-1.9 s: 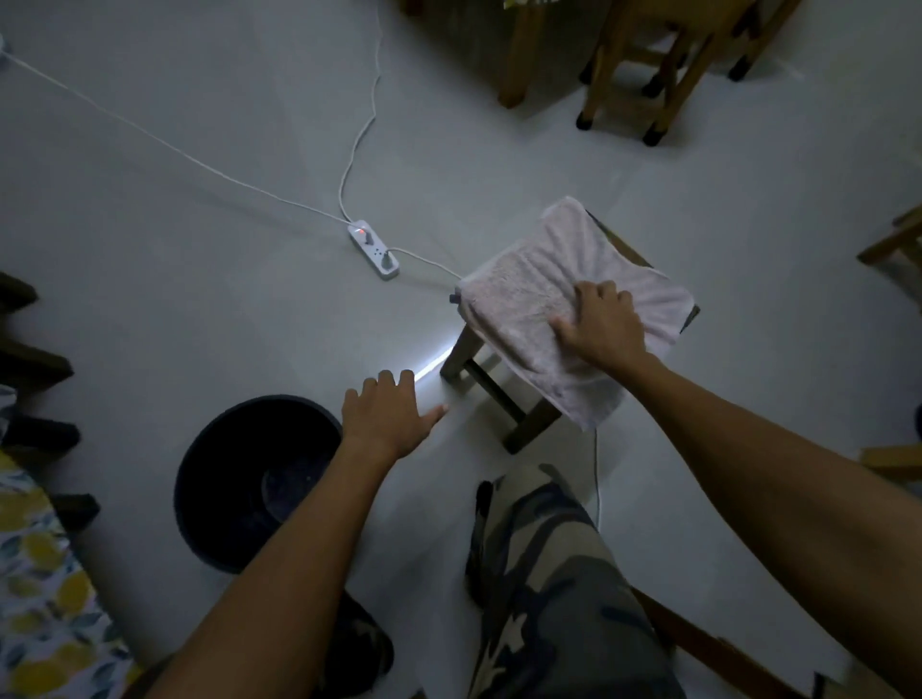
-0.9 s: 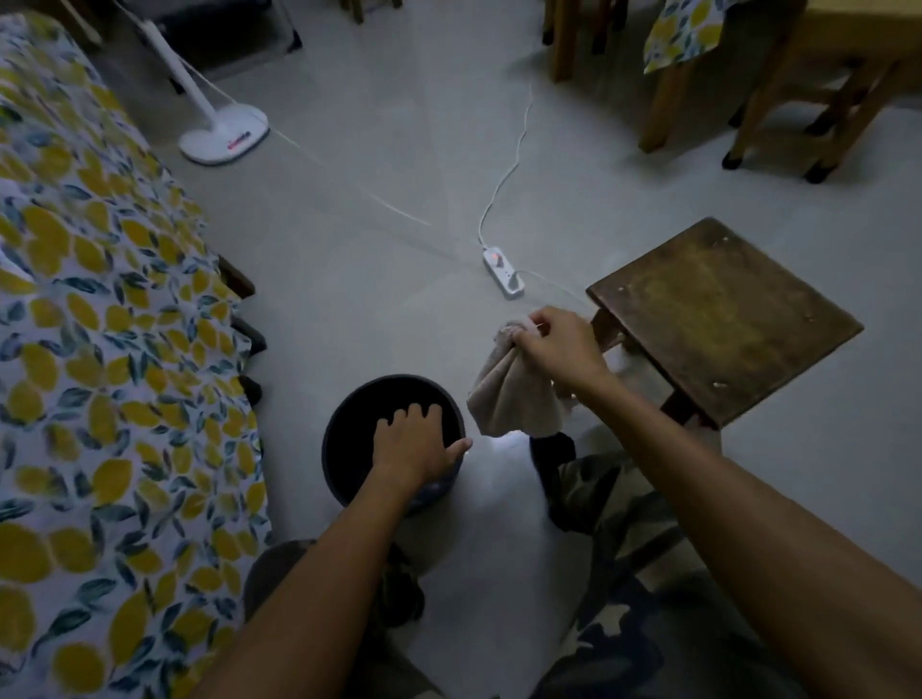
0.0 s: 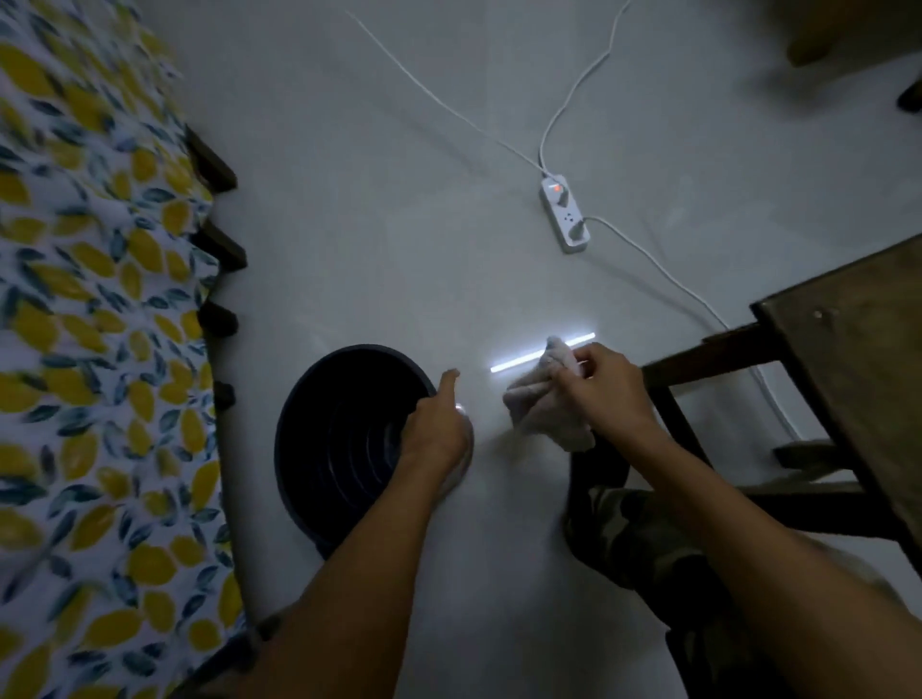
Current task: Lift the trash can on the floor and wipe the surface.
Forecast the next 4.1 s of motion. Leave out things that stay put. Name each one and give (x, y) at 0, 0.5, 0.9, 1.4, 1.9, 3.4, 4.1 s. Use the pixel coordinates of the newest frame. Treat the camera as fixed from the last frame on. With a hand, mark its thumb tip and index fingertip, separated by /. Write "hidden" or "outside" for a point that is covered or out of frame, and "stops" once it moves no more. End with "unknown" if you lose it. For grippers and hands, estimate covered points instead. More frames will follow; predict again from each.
pale pink towel: (547, 401) (599, 439) (578, 417) (467, 408) (465, 386) (483, 364) (441, 357)
black plastic trash can: (369, 447) (452, 435) (460, 416) (455, 395) (451, 394) (443, 402) (452, 398)
left hand: (443, 415)/(455, 368) (405, 442)/(380, 379) (416, 408)/(391, 367) (430, 440)/(391, 338) (426, 439)/(389, 344) (437, 446)/(389, 351) (433, 441)/(386, 340)
right hand: (553, 358)/(563, 367) (618, 372)/(615, 367) (595, 364)/(599, 358) (460, 394)/(461, 391) (431, 411)/(439, 378) (473, 365)/(478, 340) (411, 326)/(419, 323)

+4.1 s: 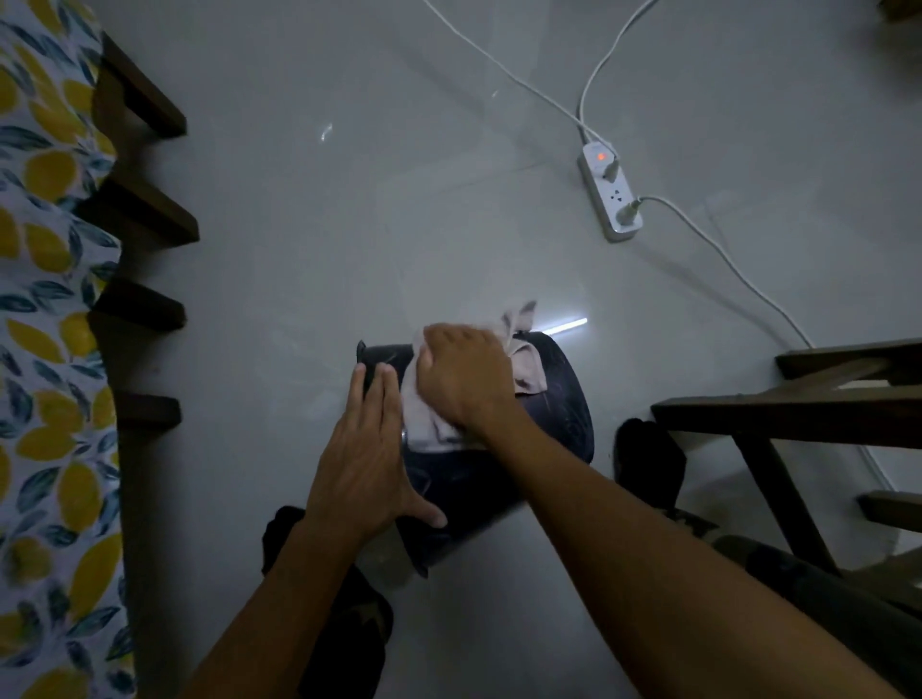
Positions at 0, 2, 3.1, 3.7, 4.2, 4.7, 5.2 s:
pale pink towel: (464, 386) (557, 458) (529, 404) (507, 402) (546, 395) (527, 464) (553, 392)
black plastic trash can: (473, 435) (493, 468) (474, 449) (482, 458) (483, 453) (481, 442) (491, 463)
left hand: (460, 522)/(390, 367) (483, 552)/(411, 411) (471, 522)/(400, 370) (475, 527)/(405, 377) (477, 509)/(404, 366) (470, 456)/(402, 360) (490, 460)/(373, 355)
right hand: (425, 343)/(433, 336) (548, 491)/(538, 448) (500, 349)/(497, 357) (473, 384)/(466, 376) (554, 330)/(533, 332) (489, 480)/(485, 436) (569, 328)/(552, 343)

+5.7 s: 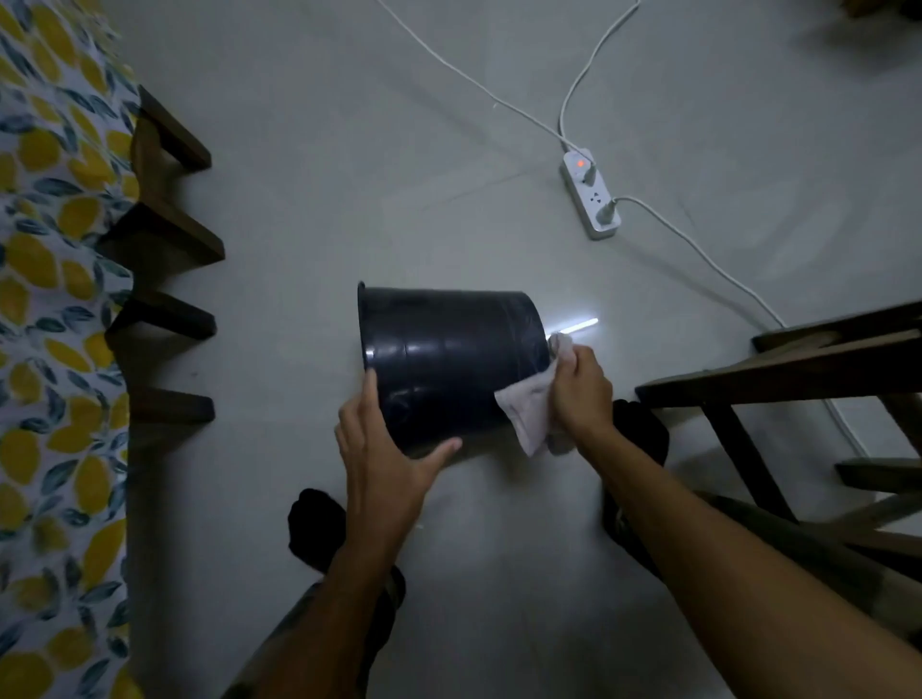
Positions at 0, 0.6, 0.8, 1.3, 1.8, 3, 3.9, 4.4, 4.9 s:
pale pink towel: (537, 404) (547, 457) (499, 435) (508, 395) (486, 422) (524, 418) (506, 434) (574, 458) (589, 452)
black plastic trash can: (449, 366) (465, 448) (474, 453) (468, 456) (479, 472) (440, 390) (455, 480) (473, 462) (412, 401)
left hand: (464, 445)/(372, 368) (474, 471)/(396, 382) (479, 495)/(395, 399) (472, 502)/(390, 396) (481, 527)/(400, 414) (452, 460)/(373, 387) (461, 502)/(370, 402) (463, 472)/(362, 396) (474, 495)/(493, 419)
right hand: (573, 346)/(559, 358) (570, 416)/(566, 399) (459, 497)/(448, 462) (471, 365)/(471, 368) (439, 380)/(438, 384) (555, 351)/(549, 357) (468, 378)/(469, 379) (612, 384)/(599, 385) (632, 385)/(610, 381)

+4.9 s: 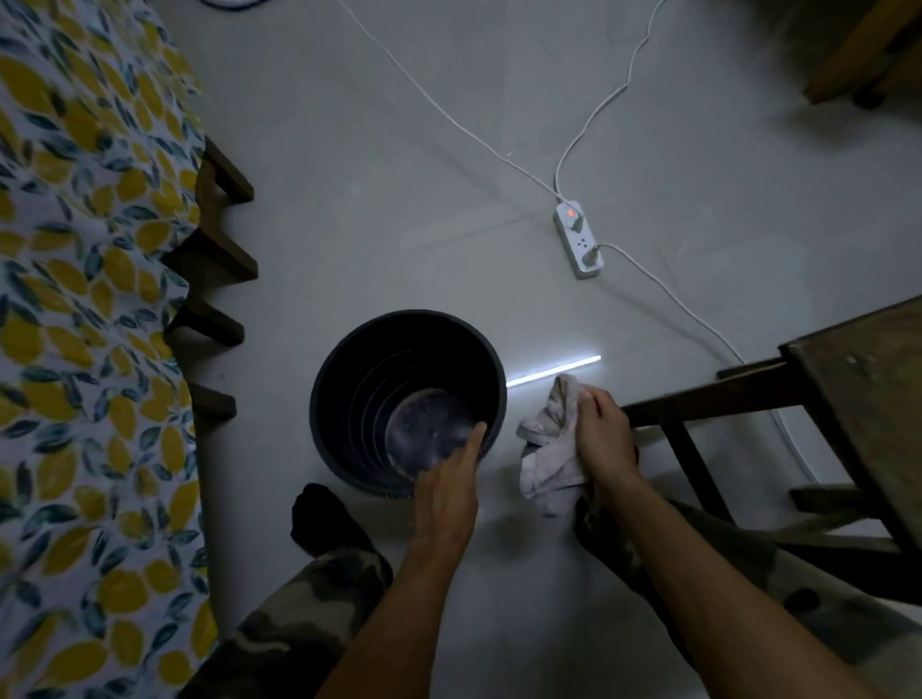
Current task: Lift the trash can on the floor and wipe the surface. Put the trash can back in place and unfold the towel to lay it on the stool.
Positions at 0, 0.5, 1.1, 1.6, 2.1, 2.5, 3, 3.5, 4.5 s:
pale pink towel: (552, 450) (533, 486) (577, 616) hidden hidden hidden hidden outside outside
black plastic trash can: (409, 404) (430, 439) stops
left hand: (453, 478)/(473, 416) (537, 512)/(525, 463) (678, 640)/(672, 531) unknown
right hand: (588, 394)/(573, 392) (563, 412)/(542, 408) (623, 532)/(605, 402) unknown

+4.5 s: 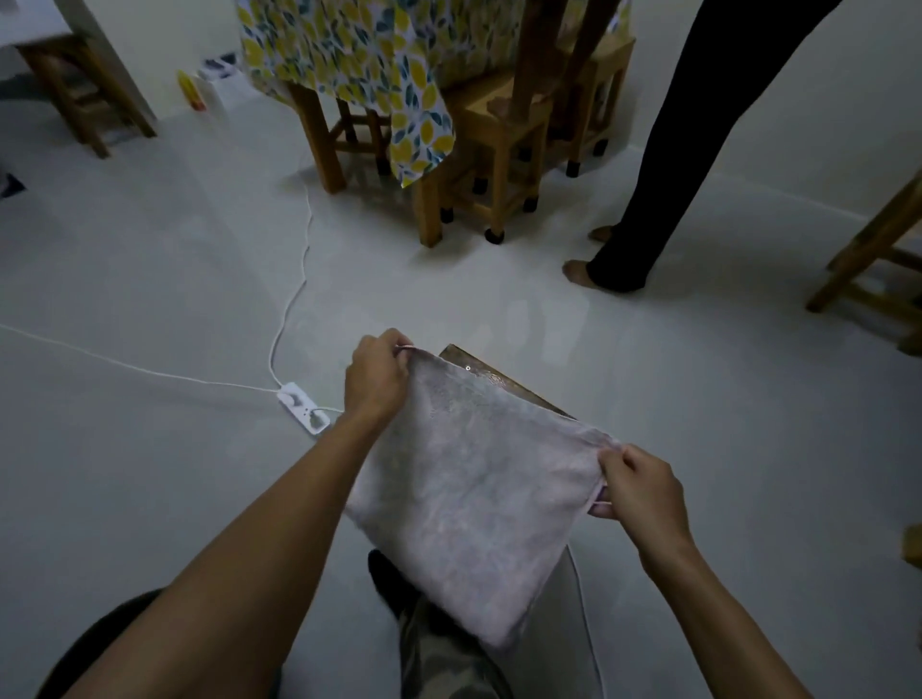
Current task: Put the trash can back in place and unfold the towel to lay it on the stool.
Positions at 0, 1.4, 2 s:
left hand: (401, 350)/(409, 349) (471, 381)/(461, 348) (473, 400)/(453, 371)
right hand: (610, 457)/(595, 475) (511, 445)/(554, 409) (512, 442)/(554, 408)

